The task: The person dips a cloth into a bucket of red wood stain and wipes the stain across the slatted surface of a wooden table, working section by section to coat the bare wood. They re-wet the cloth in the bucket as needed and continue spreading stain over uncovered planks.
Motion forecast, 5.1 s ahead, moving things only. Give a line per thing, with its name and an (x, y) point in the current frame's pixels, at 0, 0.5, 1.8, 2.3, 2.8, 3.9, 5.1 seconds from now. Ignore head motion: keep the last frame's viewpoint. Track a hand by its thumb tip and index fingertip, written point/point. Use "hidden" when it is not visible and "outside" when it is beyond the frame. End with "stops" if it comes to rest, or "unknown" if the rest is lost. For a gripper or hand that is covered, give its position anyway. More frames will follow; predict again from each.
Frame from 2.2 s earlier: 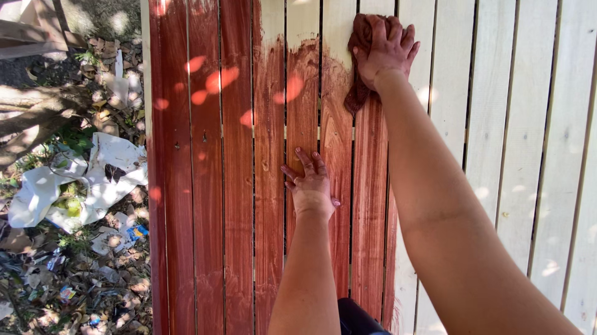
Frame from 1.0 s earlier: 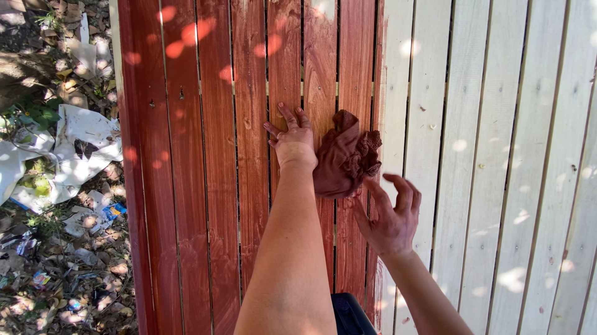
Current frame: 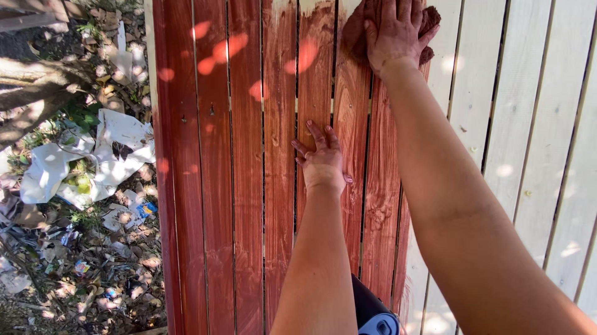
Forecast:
red-brown stained cloth: (384, 30) (370, 111) (368, 321) (374, 334) outside (434, 209) outside
left hand: (343, 176)/(325, 120) (349, 182)/(326, 132) (336, 303)/(326, 269) (333, 330)/(320, 294) (364, 334)/(356, 298) (372, 292)/(371, 246) (370, 311)/(364, 274)
right hand: (364, 26)/outside (333, 142)/(353, 100) outside/(350, 312) outside/(377, 309) outside/(410, 333) (405, 209)/(426, 190) outside

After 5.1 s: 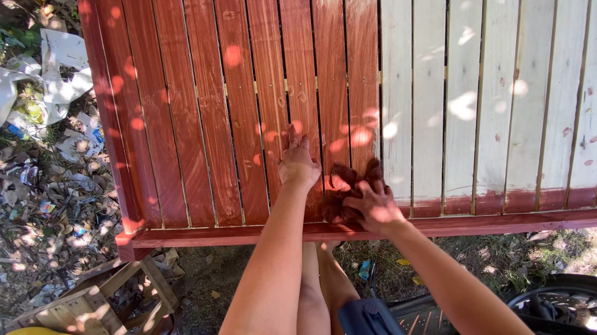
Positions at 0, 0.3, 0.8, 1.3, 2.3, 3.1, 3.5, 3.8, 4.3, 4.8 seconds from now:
red-brown stained cloth: (352, 192) (351, 160) (378, 185) (376, 126) (379, 169) (378, 192) (404, 180) (371, 150) (366, 134) (366, 44)
left hand: (314, 163)/(305, 132) (313, 173)/(303, 141) (325, 189)/(324, 147) (315, 197)/(326, 158) (311, 196)/(327, 153) (302, 188)/(327, 154) (308, 192)/(329, 154) (306, 176)/(304, 141) (298, 104)/(297, 67) (301, 45)/outside
right hand: (354, 217)/(345, 203) (347, 180)/(345, 157) (371, 211)/(366, 188) (359, 151)/(373, 123) (359, 200)/(366, 171) (398, 212)/(370, 209) (395, 200)/(388, 184) (361, 173)/(365, 147) (344, 142)/(356, 124) (340, 55)/(354, 34)

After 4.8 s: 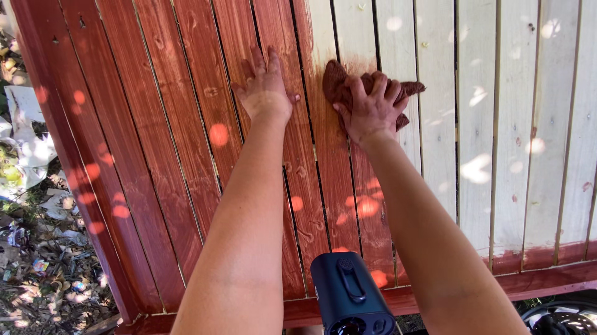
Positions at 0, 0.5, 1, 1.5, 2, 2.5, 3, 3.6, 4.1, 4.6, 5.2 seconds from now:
red-brown stained cloth: (364, 93) (363, 28) outside outside (346, 151) (329, 1) outside (345, 155) outside outside (329, 89)
left hand: (294, 100)/(270, 40) (272, 89)/(264, 11) (269, 93)/(267, 14) (270, 93)/(266, 15) (278, 87)/(258, 14) (262, 91)/(268, 14) (279, 97)/(271, 28) (280, 79)/(261, 26) (261, 88)/(267, 16) (262, 85)/(265, 6) (281, 157)/(268, 119)
right hand: (337, 105)/(351, 82) (332, 41)/(346, 14) outside outside (322, 164)/(329, 147) (301, 14)/outside outside (324, 165)/(333, 151) outside outside (309, 118)/(312, 100)

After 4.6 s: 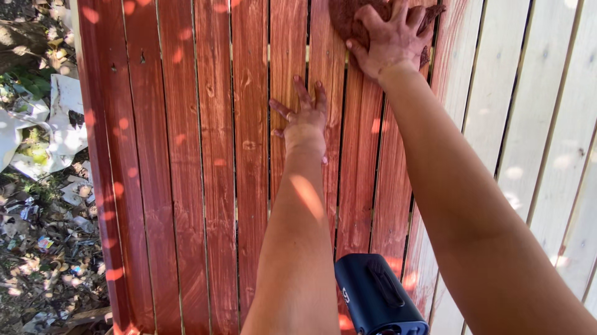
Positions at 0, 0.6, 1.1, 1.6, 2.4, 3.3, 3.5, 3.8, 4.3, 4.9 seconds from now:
red-brown stained cloth: (382, 23) (364, 161) (361, 221) (361, 287) (418, 299) (406, 281) (401, 286) (402, 233) (404, 310) (418, 237)
left hand: (301, 147)/(320, 76) (303, 212)/(298, 174) (321, 241)/(322, 202) (330, 251)/(321, 220) (355, 288)/(353, 233) (344, 272)/(348, 230) (343, 282)/(348, 233) (344, 280)/(349, 231) (344, 276)/(350, 228) (344, 274)/(347, 227)
right hand: (352, 45)/(362, 19) (338, 185)/(345, 166) (334, 242)/(341, 220) (335, 319)/(333, 294) (400, 310)/(409, 293) (376, 290)/(384, 278) (377, 296)/(382, 284) (383, 243)/(392, 231) outside/(396, 319) (410, 254)/(414, 240)

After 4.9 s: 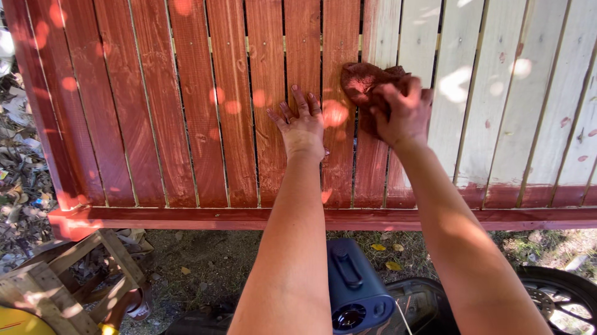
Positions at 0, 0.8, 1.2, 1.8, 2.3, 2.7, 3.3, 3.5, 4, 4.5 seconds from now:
red-brown stained cloth: (381, 93) (413, 187) (406, 116) (396, 119) (392, 165) (409, 41) outside outside outside outside
left hand: (310, 144)/(308, 90) (305, 146)/(307, 86) (305, 146)/(303, 93) (308, 158)/(298, 109) (341, 83)/(330, 36) (341, 22)/outside (336, 15)/outside (344, 16)/outside (341, 26)/outside (337, 13)/outside
right hand: (374, 114)/(377, 97) (427, 207)/(409, 199) (412, 124)/(411, 112) (384, 140)/(392, 125) (380, 184)/(387, 168) (393, 57)/(398, 38) outside outside outside outside

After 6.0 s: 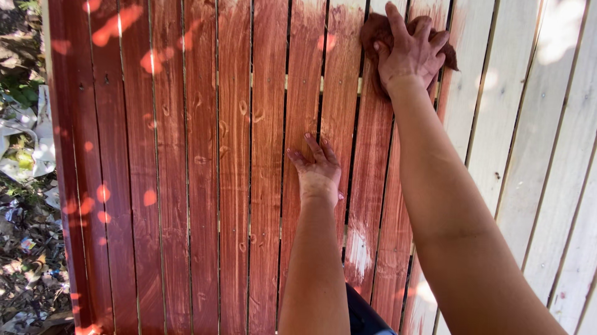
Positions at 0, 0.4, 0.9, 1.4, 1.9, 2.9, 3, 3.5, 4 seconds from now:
red-brown stained cloth: (403, 48) (373, 175) (380, 85) (386, 59) (371, 152) (368, 270) (377, 242) (380, 223) outside
left hand: (334, 191)/(322, 139) (323, 188)/(324, 138) (328, 184)/(324, 134) (333, 184)/(324, 132) (334, 211)/(312, 149) (308, 231)/(325, 197) (309, 234)/(325, 198) (308, 235)/(322, 194) (367, 277)/(350, 231)
right hand: (379, 47)/(388, 20) (355, 179)/(354, 151) (363, 85)/(367, 68) (355, 72)/(370, 35) (342, 166)/(354, 135) (354, 269)/(361, 254) (365, 237)/(375, 221) (353, 238)/(367, 212) outside/(392, 327)

